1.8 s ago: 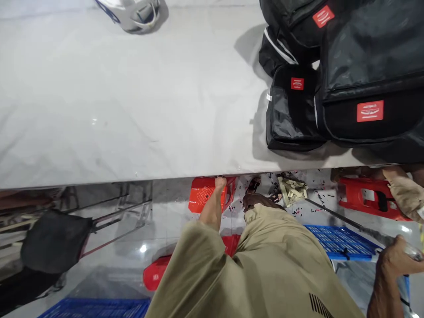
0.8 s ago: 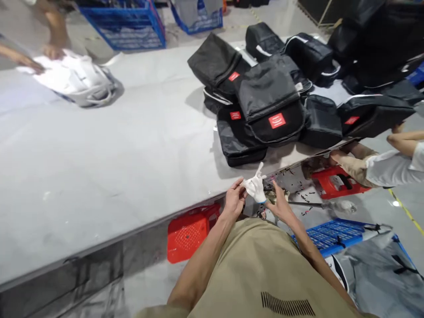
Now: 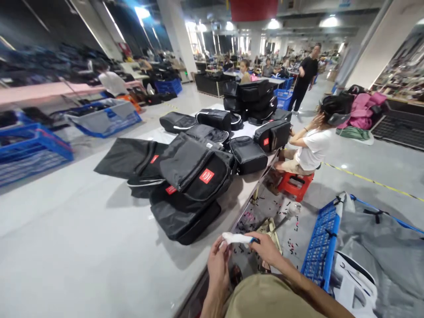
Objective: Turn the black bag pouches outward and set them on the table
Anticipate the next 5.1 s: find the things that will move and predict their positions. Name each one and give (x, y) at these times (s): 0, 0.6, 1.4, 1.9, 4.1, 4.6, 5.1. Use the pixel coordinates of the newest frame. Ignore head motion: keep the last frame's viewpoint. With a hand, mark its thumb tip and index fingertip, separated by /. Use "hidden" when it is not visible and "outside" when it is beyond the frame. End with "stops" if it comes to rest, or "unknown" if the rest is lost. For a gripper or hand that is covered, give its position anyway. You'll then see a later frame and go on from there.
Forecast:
white work glove with blue cuff: (238, 238) (247, 245) (239, 251) (243, 251) (227, 250) (228, 249) (224, 251)
left hand: (224, 242)/(221, 238) (246, 246)/(248, 244) (247, 257)/(246, 256) (232, 266)/(236, 262) (225, 235)/(233, 231) (227, 234)/(235, 229) unknown
right hand: (252, 245)/(242, 238) (249, 248)/(244, 243) (242, 254)/(247, 256) (253, 251)/(253, 253) (229, 271)/(235, 276) (230, 272)/(235, 274) (225, 275)/(231, 277)

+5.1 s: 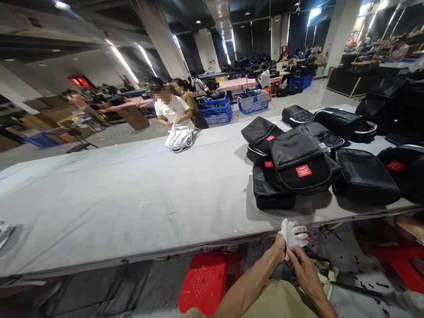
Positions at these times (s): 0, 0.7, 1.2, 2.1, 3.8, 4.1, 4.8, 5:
white work glove with blue cuff: (293, 235) (291, 228) (288, 232) (291, 241) (294, 237) (284, 222) (298, 186) (297, 182)
right hand: (287, 251)/(287, 258) (287, 251)/(287, 260) (295, 239)/(293, 241) (298, 244)/(300, 257) (298, 254)/(296, 256) (310, 270)/(304, 271) outside/(342, 311) outside

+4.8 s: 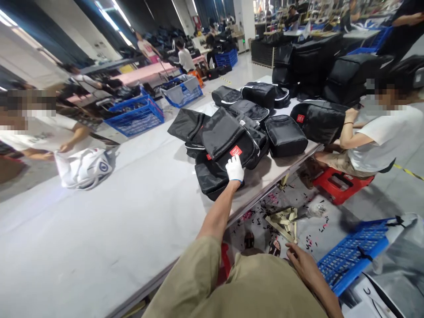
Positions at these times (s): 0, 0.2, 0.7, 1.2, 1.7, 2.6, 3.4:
black bag pouch with white printed outer side: (227, 140) (228, 138) (192, 177) (172, 232) (172, 217) (175, 226) (197, 240)
white work glove with blue cuff: (235, 169) (232, 166) (153, 224) (139, 273) (144, 242) (146, 258) (125, 272)
left hand: (243, 167)/(237, 154) (238, 163)/(236, 156) (170, 189)/(167, 183) (145, 243)/(146, 238) (150, 218)/(151, 212) (154, 232)/(156, 224) (150, 246)/(162, 233)
right hand: (288, 250)/(283, 246) (290, 256)/(285, 254) (275, 252)/(271, 249) (203, 266)/(198, 243) (187, 224)/(190, 214) (186, 210)/(186, 210) (221, 211)/(224, 196)

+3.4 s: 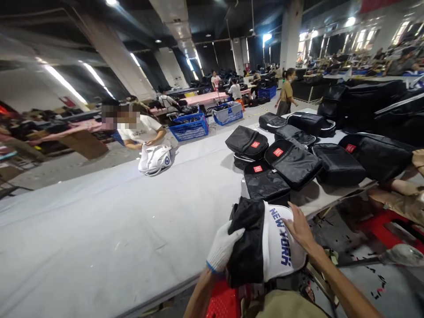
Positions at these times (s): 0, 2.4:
black bag pouch with white printed outer side: (265, 240) (392, 267)
white work glove with blue cuff: (223, 246) (363, 219)
left hand: (246, 228)/(245, 221) (385, 218)/(377, 222)
right hand: (285, 218)/(288, 204) outside

